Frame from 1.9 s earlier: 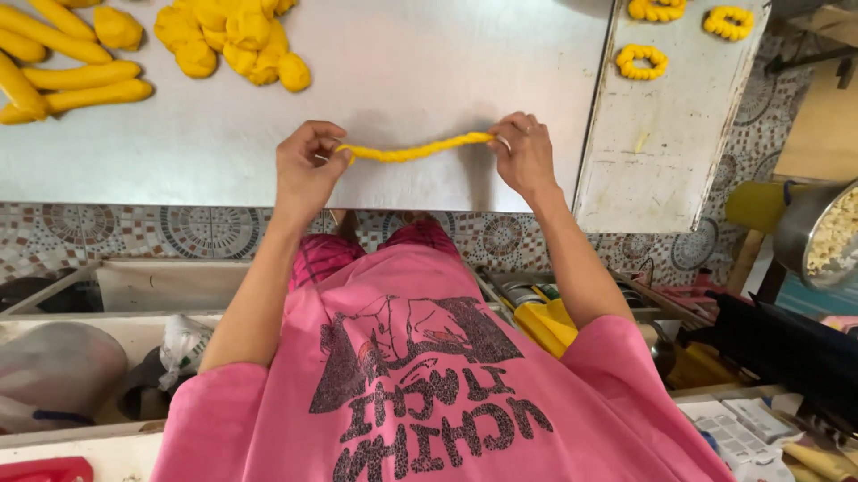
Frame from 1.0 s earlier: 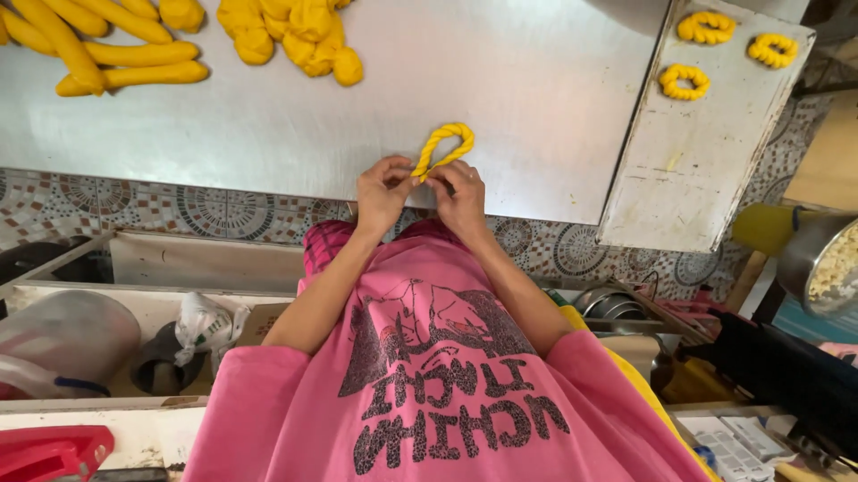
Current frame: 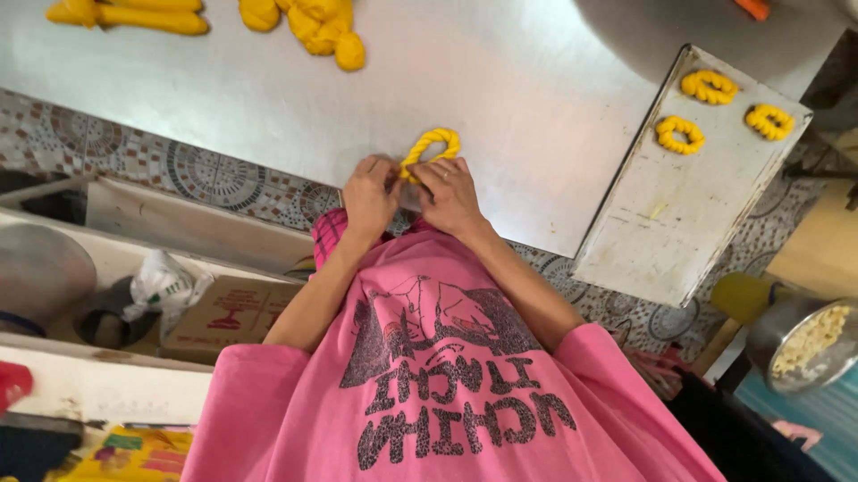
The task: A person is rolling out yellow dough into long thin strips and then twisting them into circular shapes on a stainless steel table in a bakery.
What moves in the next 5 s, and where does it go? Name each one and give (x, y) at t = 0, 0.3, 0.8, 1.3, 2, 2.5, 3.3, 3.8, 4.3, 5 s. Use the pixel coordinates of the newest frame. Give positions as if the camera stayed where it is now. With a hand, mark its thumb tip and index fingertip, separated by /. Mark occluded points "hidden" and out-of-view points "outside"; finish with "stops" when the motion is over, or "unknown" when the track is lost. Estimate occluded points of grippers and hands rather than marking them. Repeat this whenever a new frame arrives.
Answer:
twisted yellow dough ring: (430, 151) (432, 156) (429, 152) (569, 166) (746, 155) stops
left hand: (400, 182)/(396, 171) (396, 186)/(403, 172) (406, 179)/(414, 169) (563, 148)/(556, 151) (749, 161)/(743, 133) (741, 149)/(744, 148) (727, 155)/(736, 150) (417, 75)/(421, 62) (118, 3)/outside outside
right hand: (414, 185)/(408, 169) (476, 165)/(471, 151) (461, 152)/(448, 146) (600, 179)/(598, 161) (772, 175)/(793, 164) (771, 171)/(772, 167) (756, 165)/(769, 153) (635, 116)/(646, 103) (400, 75)/(399, 46) (481, 191)/(489, 174)

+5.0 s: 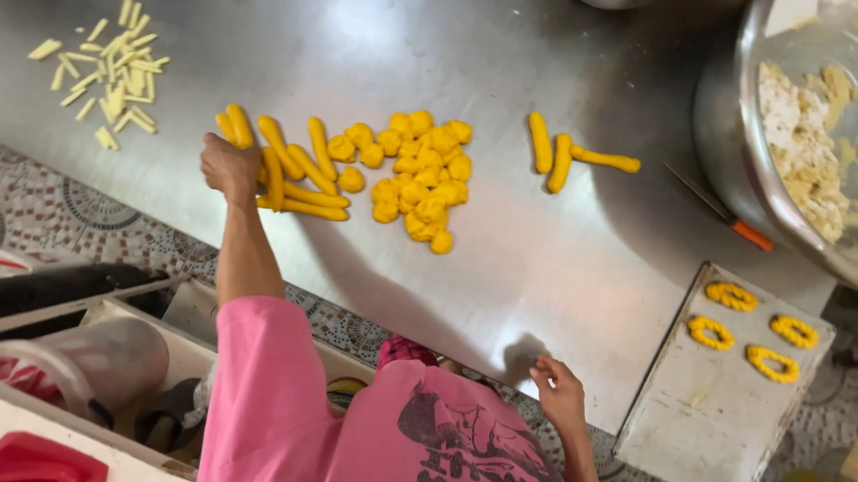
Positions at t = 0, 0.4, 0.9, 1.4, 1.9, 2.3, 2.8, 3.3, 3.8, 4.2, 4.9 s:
yellow dough strip: (239, 126) (308, 162) (497, 285) (506, 287) (516, 338) (560, 318) (585, 257) (579, 223) stops
yellow dough strip: (606, 159) (606, 159) (606, 159) (606, 159) (606, 159) (606, 159) (606, 159) (599, 164) (572, 344) (542, 345) (561, 324)
left hand: (248, 148)/(229, 150) (301, 155)/(289, 146) (445, 290)/(454, 269) (486, 295)/(486, 282) (451, 318)/(460, 316) (484, 278)/(497, 273) (533, 264)/(538, 233) (568, 199)/(576, 169) (538, 330)/(549, 328) (536, 344)/(545, 309) (546, 275)/(530, 237)
right hand: (533, 371)/(539, 356) (522, 339)/(526, 319) (562, 407)/(565, 389) (529, 341)/(536, 315) (576, 364)/(574, 353) (621, 358)/(633, 342) (611, 300)/(637, 273) (618, 193)/(644, 160) (593, 361)/(593, 353) (539, 347)/(576, 323) (597, 312)/(646, 295)

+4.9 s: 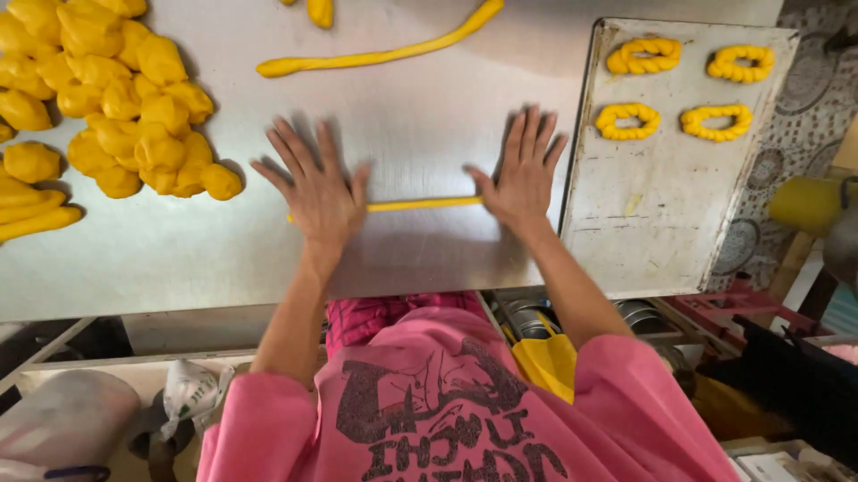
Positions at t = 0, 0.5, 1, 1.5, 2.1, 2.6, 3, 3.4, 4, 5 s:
yellow dough strip: (422, 204) (408, 264) (395, 112) (390, 66) stops
yellow dough strip: (320, 12) (320, 12) (320, 12) outside (431, 241) (414, 232) (398, 257) (410, 191) (404, 203) (388, 73)
yellow dough strip: outside outside outside outside outside outside outside outside outside (415, 242)
left hand: (365, 155)/(317, 111) (335, 290)/(323, 257) (301, 134)/(303, 122) (346, 5)/outside (312, 272)/(315, 262) (393, 252)/(373, 209) (352, 272)/(319, 232) (338, 144)/(292, 94) (315, 215)/(316, 209) (354, 268)/(353, 239)
right hand: (467, 164)/(520, 110) (471, 284)/(493, 245) (491, 121)/(486, 107) outside (544, 234)/(553, 216) (426, 250)/(466, 211) (448, 283)/(475, 237) (483, 151)/(531, 98) (487, 212)/(490, 198) (461, 255)/(452, 234)

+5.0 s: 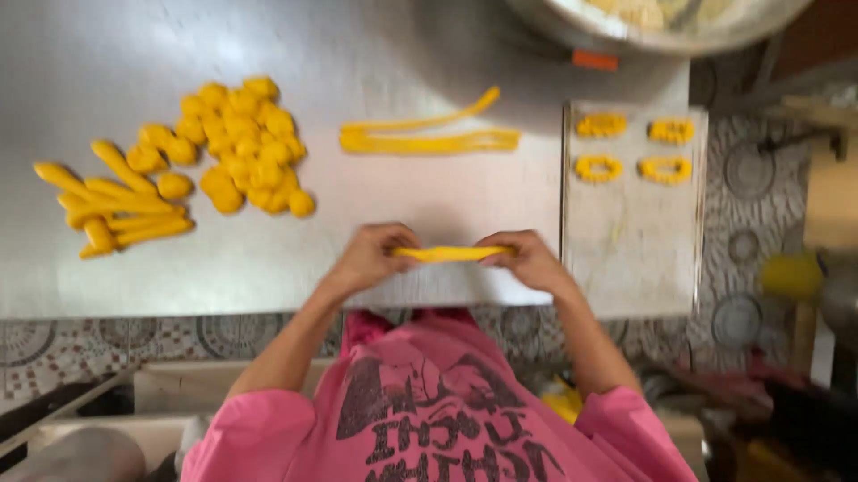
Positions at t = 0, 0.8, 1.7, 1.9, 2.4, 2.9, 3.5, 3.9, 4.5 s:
yellow dough strip: (453, 253) (450, 234) (434, 253) (433, 259) (428, 119) stops
yellow dough strip: (121, 209) (121, 209) (121, 209) (121, 209) (121, 209) (93, 186) (498, 265) (477, 272) (464, 270)
left hand: (410, 263)/(410, 241) (431, 214)/(412, 179) (374, 274)/(362, 238) (357, 268)/(361, 258) (172, 167)/(159, 145) (121, 210)/(105, 194) (488, 268)/(493, 249) (460, 288)/(464, 262) (443, 285)/(427, 253)
right hand: (490, 258)/(482, 242) (463, 235)/(493, 199) (488, 270)/(510, 238) (502, 255)/(506, 243) (520, 156)/(523, 141) (251, 268)/(243, 245) (511, 288)/(506, 266) (493, 274)/(491, 255) (493, 288)/(506, 248)

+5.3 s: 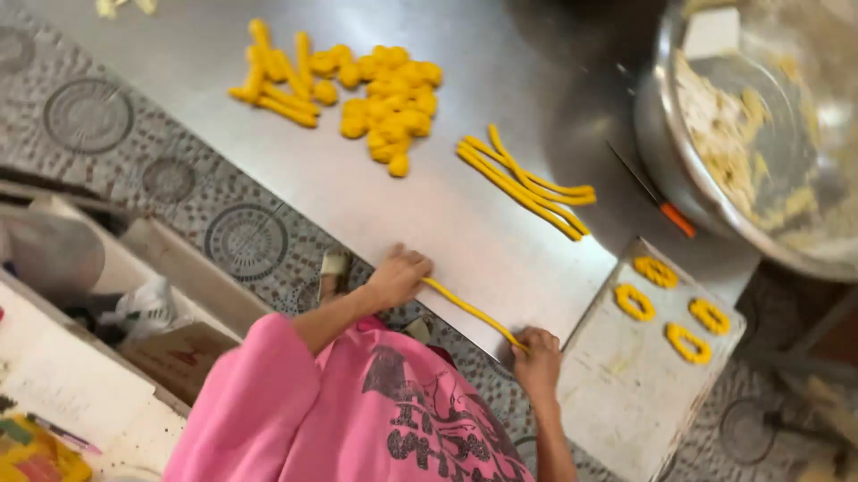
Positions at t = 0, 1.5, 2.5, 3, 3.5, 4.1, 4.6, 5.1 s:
yellow dough strip: (472, 311) (523, 200) stops
yellow dough strip: (253, 76) (478, 311) (464, 303) (477, 261) (476, 274) (538, 170) stops
yellow dough strip: (264, 47) (264, 47) (264, 47) (264, 47) (264, 47) (258, 48) (409, 225) (481, 310)
left hand: (421, 282)/(425, 273) (453, 293)/(463, 286) (437, 289)/(451, 261) (470, 198)/(468, 165) (432, 233)/(433, 235) (261, 53)/(274, 44) (412, 238)/(418, 217) (470, 315)/(488, 297)
right hand: (515, 344)/(519, 332) (507, 349)/(513, 315) (490, 325)/(517, 299) (533, 279)/(572, 265) (526, 299)/(532, 296) (426, 253)/(436, 237) (397, 231)/(414, 204) (467, 327)/(488, 307)

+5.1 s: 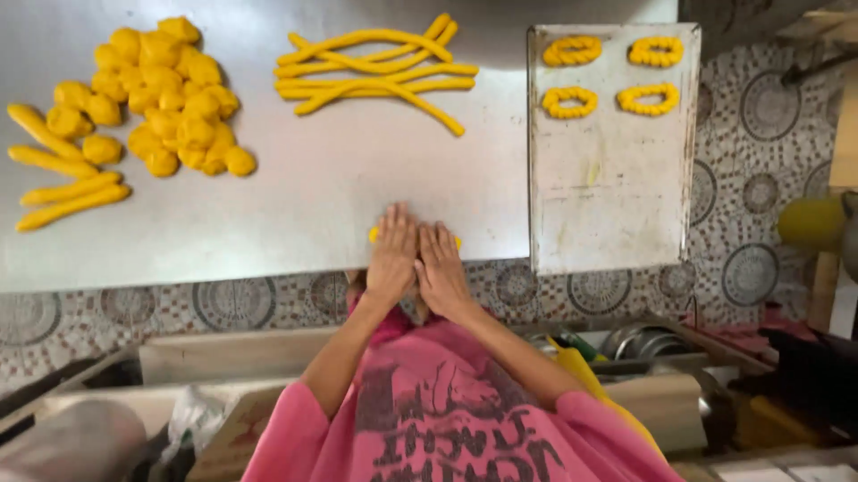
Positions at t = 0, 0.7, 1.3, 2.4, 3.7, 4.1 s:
yellow dough strip: (414, 238) (410, 205) (411, 198) (416, 247) (388, 62) (388, 62)
yellow dough strip: (74, 208) (74, 208) (74, 208) (74, 208) (417, 244) (431, 201)
left hand: (411, 248)/(414, 219) (384, 163)/(349, 126) (353, 161)/(306, 127) (342, 253)/(334, 241) (380, 252)/(383, 241) (425, 194)/(398, 151)
right hand: (415, 261)/(420, 228) (432, 192)/(467, 147) (457, 171)/(496, 124) (486, 231)/(484, 223) (466, 248)/(456, 233) (438, 193)/(468, 152)

